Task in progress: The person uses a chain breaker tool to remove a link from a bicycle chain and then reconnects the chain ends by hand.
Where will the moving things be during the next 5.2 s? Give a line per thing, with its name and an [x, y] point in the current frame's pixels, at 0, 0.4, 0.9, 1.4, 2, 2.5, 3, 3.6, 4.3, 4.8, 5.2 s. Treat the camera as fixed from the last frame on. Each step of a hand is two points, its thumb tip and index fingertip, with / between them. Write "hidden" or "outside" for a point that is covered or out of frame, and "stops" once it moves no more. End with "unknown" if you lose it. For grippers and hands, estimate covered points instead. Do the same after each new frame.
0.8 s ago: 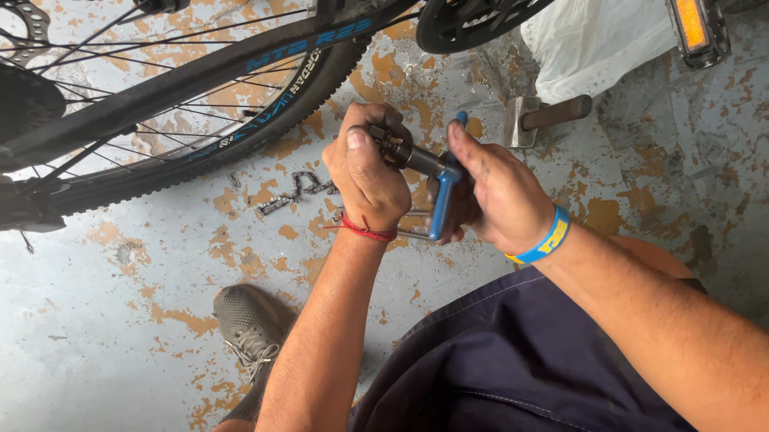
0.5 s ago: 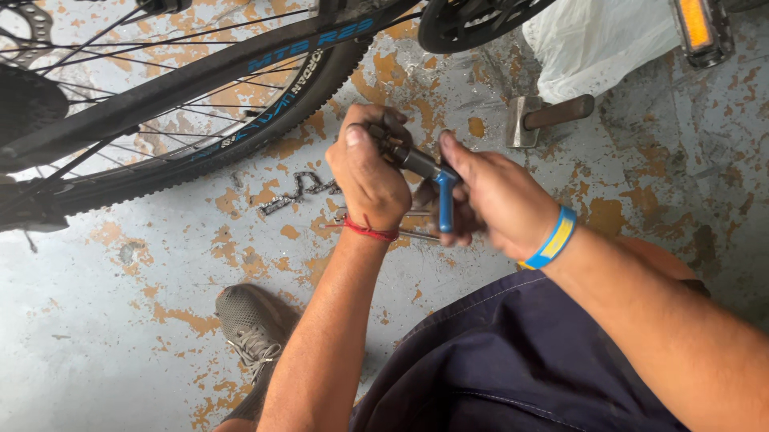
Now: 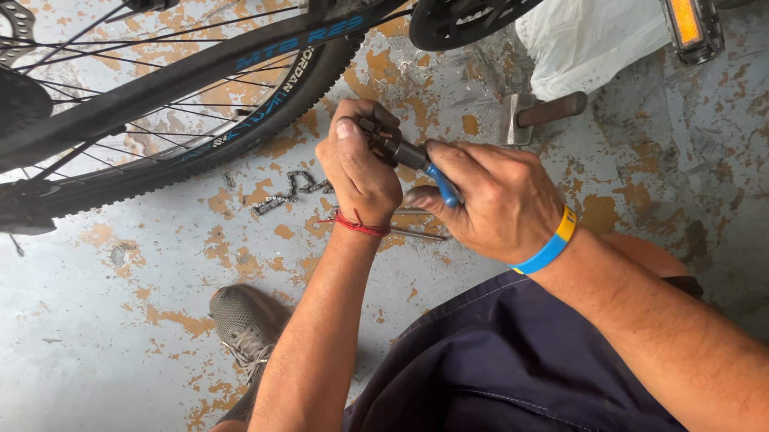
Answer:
chain breaker tool with blue handle: [415, 157] [410, 158] [416, 161] [418, 159] [416, 129] [404, 131] [397, 125] [395, 133] [401, 129] [410, 121] [412, 108]
bicycle chain: [375, 136] [374, 138] [378, 139] [380, 138] [382, 117] [390, 158] [388, 166] [387, 169] [391, 160] [390, 162] [391, 154]
left hand: [341, 122]/[390, 127] [340, 128]/[392, 126] [345, 130]/[393, 127] [347, 128]/[395, 122] [351, 105]/[394, 111] [324, 104]/[378, 111] [323, 104]/[371, 102] [317, 107]/[372, 107] [333, 99]/[377, 107] [358, 102]/[364, 79] [381, 112]/[391, 125]
right hand: [412, 199]/[427, 150] [439, 146]/[439, 186] [448, 130]/[413, 186] [447, 135]/[415, 183] [440, 137]/[415, 144] [444, 170]/[405, 167] [444, 171]/[406, 161] [450, 176]/[411, 167] [445, 145]/[422, 145] [405, 130]/[410, 136] [419, 120]/[418, 103]

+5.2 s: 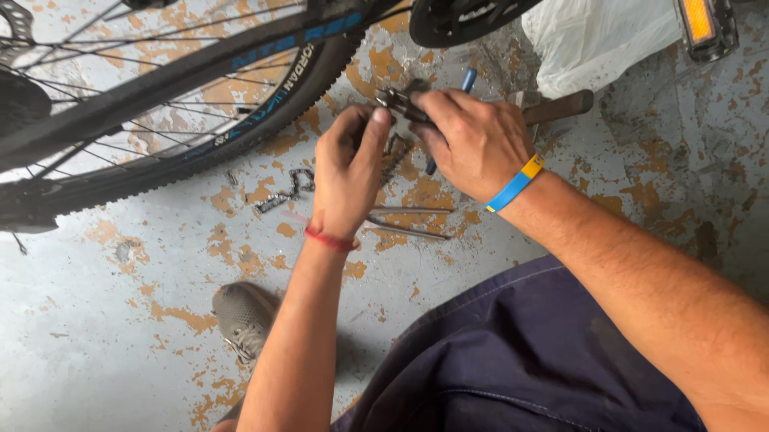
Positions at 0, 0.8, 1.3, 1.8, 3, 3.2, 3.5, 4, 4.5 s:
chain breaker tool with blue handle: [411, 110] hidden hidden [408, 163] [408, 163] [408, 163] [408, 163] hidden hidden
bicycle chain: [390, 156] [394, 150] [394, 155] [377, 158] [379, 152] [373, 159] [355, 166] [335, 121] [350, 191]
left hand: [380, 114]/[390, 127] [394, 153]/[396, 160] [394, 162]/[399, 161] [358, 161]/[364, 163] [370, 164]/[371, 162] [358, 166]/[360, 159] [304, 194]/[313, 172] [329, 141]/[335, 115] [309, 171]/[316, 167]
right hand: [419, 122]/[418, 105] [410, 130]/[384, 118] [401, 149]/[388, 156] [413, 125]/[414, 142] [385, 133]/[379, 142] [394, 114]/[388, 121] [396, 130]/[402, 127] [340, 182]/[332, 168] [384, 178]/[374, 146]

